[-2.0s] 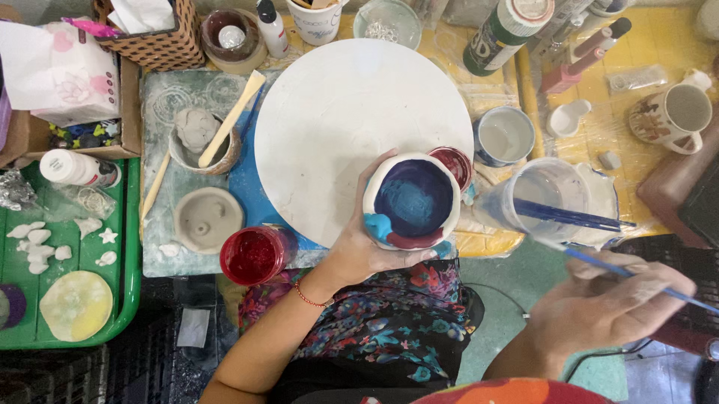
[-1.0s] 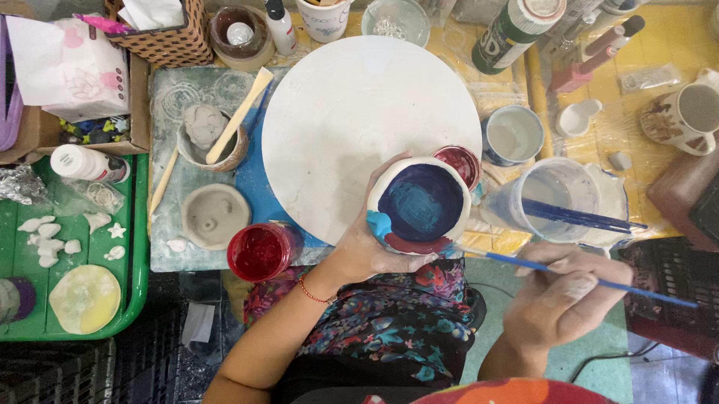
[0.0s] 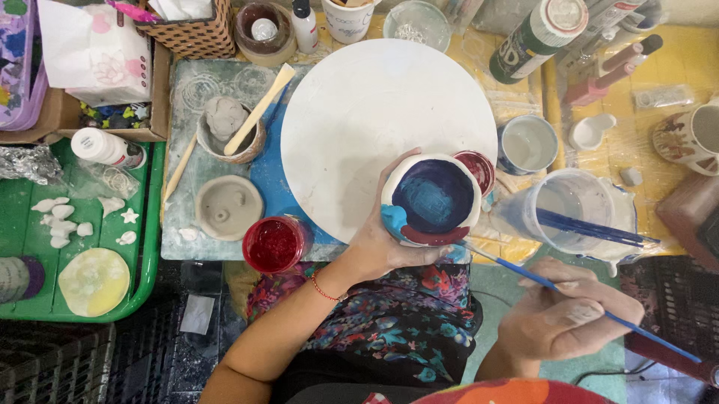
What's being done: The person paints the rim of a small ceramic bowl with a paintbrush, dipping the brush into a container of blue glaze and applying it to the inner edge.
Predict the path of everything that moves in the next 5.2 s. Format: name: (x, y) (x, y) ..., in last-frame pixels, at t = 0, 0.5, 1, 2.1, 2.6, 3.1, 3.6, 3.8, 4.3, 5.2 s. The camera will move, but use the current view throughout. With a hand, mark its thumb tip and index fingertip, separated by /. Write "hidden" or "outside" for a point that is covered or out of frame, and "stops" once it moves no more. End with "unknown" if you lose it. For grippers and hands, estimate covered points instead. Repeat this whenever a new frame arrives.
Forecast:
blue-handled paintbrush: (579, 300) (553, 307) (520, 320) (515, 319) (534, 315) (544, 313) (549, 290) (550, 289) (558, 275) (560, 320)
left hand: (444, 256)/(416, 152) (440, 256)/(411, 148) (453, 244)/(403, 148) (450, 242)/(398, 145) (441, 247)/(401, 147) (445, 246)/(401, 146) (442, 247)/(405, 156) (444, 247)/(414, 160) (435, 248)/(426, 180) (442, 250)/(408, 148)
right hand: (593, 305)/(574, 287) (569, 320)/(564, 294) (530, 328)/(534, 309) (521, 321)/(530, 306) (542, 321)/(545, 301) (561, 324)/(559, 303) (566, 296)/(560, 288) (573, 294)/(577, 283) (583, 284)/(567, 273) (581, 328)/(583, 309)

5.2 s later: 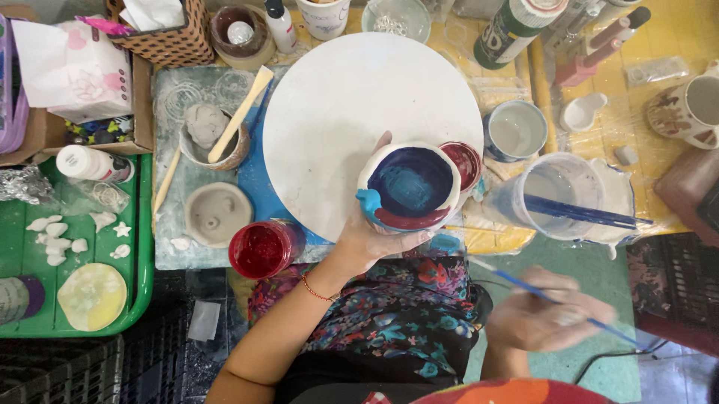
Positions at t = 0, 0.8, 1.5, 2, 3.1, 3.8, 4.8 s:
small ceramic bowl with blue interior and star: (408, 186) (414, 192) (413, 191) (440, 184) (453, 196) (470, 213) (477, 226)
blue-handled paintbrush: (553, 301) (452, 299) (531, 322) (632, 260) (594, 270) (640, 275) (602, 259)
left hand: (426, 240)/(387, 142) (431, 247)/(387, 138) (428, 245)/(391, 142) (456, 237)/(423, 145) (458, 245)/(447, 166) (469, 275)/(458, 148) (470, 290)/(467, 163)
right hand: (573, 307)/(576, 289) (443, 289)/(453, 288) (542, 316)/(535, 306) (637, 245)/(635, 254) (625, 277)/(603, 269) (669, 279)/(629, 270) (629, 257)/(600, 254)

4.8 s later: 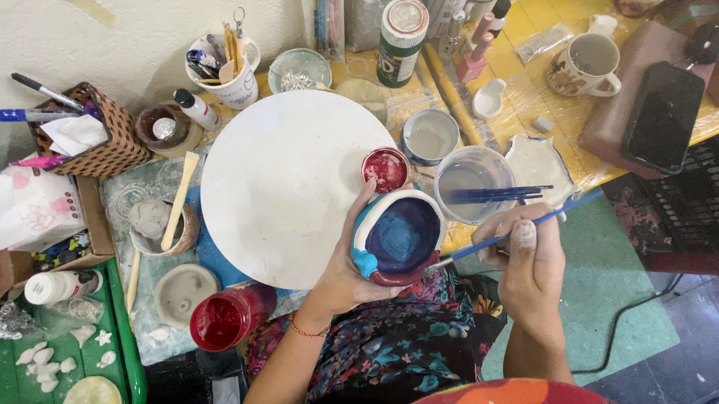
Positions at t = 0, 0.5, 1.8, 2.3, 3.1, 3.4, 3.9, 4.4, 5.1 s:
small ceramic bowl with blue interior and star: (399, 237) (398, 235) (373, 215) (372, 214) (370, 224) (371, 224) (368, 224) (370, 232) (383, 248)
blue-handled paintbrush: (515, 231) (545, 226) (519, 261) (514, 251) (517, 233) (526, 227) (520, 224) (535, 235) (522, 227)
left hand: (409, 296)/(375, 184) (404, 292)/(376, 186) (383, 263)/(378, 200) (375, 260)/(373, 200) (371, 272)/(379, 211) (368, 274)/(377, 206) (364, 271)/(376, 208) (380, 286)/(349, 176) (380, 307)/(364, 187)
right hand: (533, 223)/(513, 227) (563, 217)/(536, 224) (536, 267)/(520, 252) (539, 253)/(516, 246) (547, 226)/(523, 233) (551, 214)/(534, 222) (542, 216)/(527, 225) (564, 224)/(545, 231) (532, 214)/(517, 221)

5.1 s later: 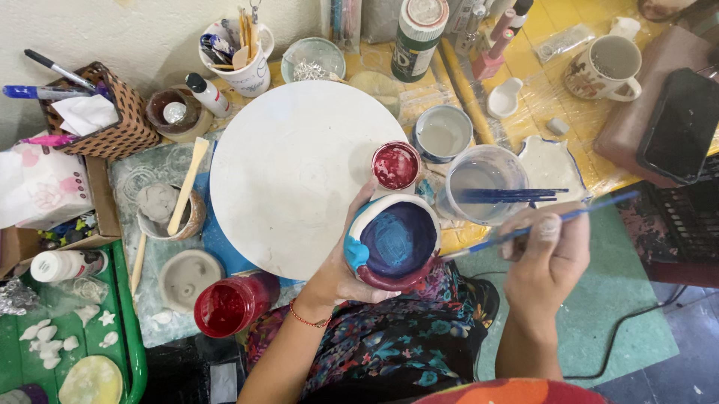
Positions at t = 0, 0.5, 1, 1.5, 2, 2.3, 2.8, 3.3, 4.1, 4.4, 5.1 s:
small ceramic bowl with blue interior and star: (394, 241) (393, 244) (393, 245) (394, 246) (395, 247) (394, 248) (395, 247) (394, 247) (393, 248) (391, 248) (356, 226)
blue-handled paintbrush: (537, 227) (543, 222) (517, 226) (543, 225) (531, 225) (527, 221) (530, 217) (530, 210) (527, 211) (553, 212) (538, 242)
left hand: (390, 300)/(377, 179) (388, 301)/(380, 179) (388, 303)/(380, 182) (386, 304)/(381, 182) (390, 305)/(384, 185) (387, 303)/(384, 186) (388, 303)/(385, 187) (388, 304)/(384, 186) (387, 304)/(386, 185) (386, 304)/(383, 184) (339, 275)/(359, 192)
right hand: (550, 215)/(532, 221) (562, 210)/(541, 217) (536, 216)/(514, 223) (559, 216)/(535, 222) (549, 218)/(525, 224) (540, 214)/(518, 220) (535, 205)/(515, 215) (534, 203)/(516, 213) (532, 200)/(513, 210) (569, 201)/(547, 211) (572, 250)/(551, 244)

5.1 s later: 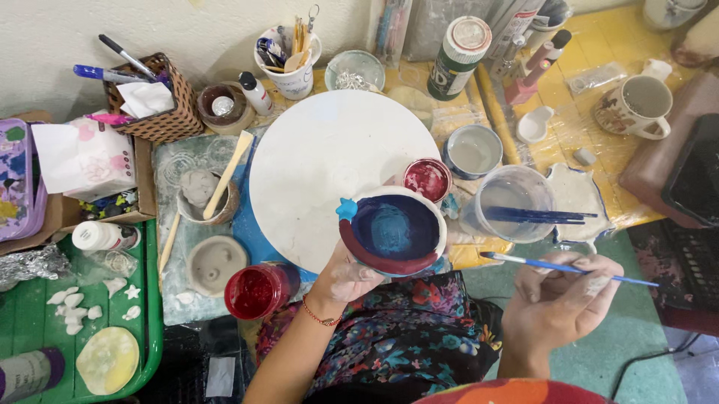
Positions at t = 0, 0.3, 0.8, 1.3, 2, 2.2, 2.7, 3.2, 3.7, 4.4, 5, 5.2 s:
small ceramic bowl with blue interior and star: (392, 231) (374, 210) (389, 215) (410, 201) (384, 209) (375, 214) (365, 203) (367, 203) (368, 203) (379, 207) (377, 208) (388, 214)
blue-handled paintbrush: (568, 269) (569, 280) (492, 294) (451, 303) (569, 325) (576, 257) (512, 304) (448, 318) (436, 311) (440, 307) (469, 312) (529, 307)
left hand: (374, 276)/(396, 200) (326, 221)/(369, 171) (343, 218)/(358, 175) (381, 215)/(375, 160) (345, 239)/(349, 171) (335, 242)/(366, 190) (320, 227)/(355, 171) (324, 223)/(374, 183) (323, 224)/(346, 173) (328, 224)/(382, 193) (318, 214)/(395, 200) (327, 224)/(379, 181)
right hand: (604, 280)/(581, 273) (601, 287)/(580, 283) (486, 288)/(486, 286) (448, 295)/(449, 291) (589, 334)/(574, 320) (575, 252)/(576, 253) (515, 299)/(524, 300) (442, 312)/(451, 310) (430, 304)/(436, 301) (436, 301)/(439, 298) (461, 293)/(459, 298) (546, 317)/(532, 303)

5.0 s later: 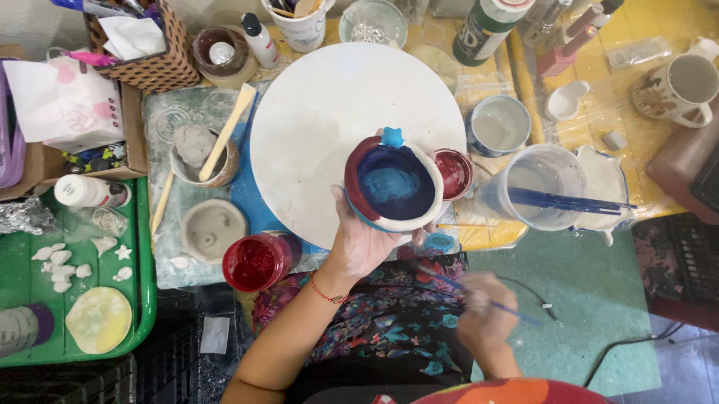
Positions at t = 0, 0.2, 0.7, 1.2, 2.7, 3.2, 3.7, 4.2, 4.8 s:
small ceramic bowl with blue interior and star: (393, 183) (405, 191) (409, 196) (410, 199) (406, 194) (408, 195) (408, 195) (408, 186) (404, 187)
blue-handled paintbrush: (476, 295) (547, 297) (552, 306) (559, 313) (475, 308) (549, 274) (555, 292) (467, 301) (451, 303)
left hand: (328, 186)/(413, 174) (339, 199)/(396, 153) (355, 208)/(384, 151) (359, 217)/(382, 141) (359, 208)/(377, 140) (357, 203)/(382, 145) (355, 201)/(381, 144) stops
right hand: (470, 276)/(468, 280) (567, 309)/(548, 292) (560, 312)/(555, 284) (558, 318)/(554, 293) (470, 305)/(487, 309) (565, 274)/(553, 266) (558, 293)/(558, 276) (462, 296)/(466, 288) (434, 287)/(441, 284)

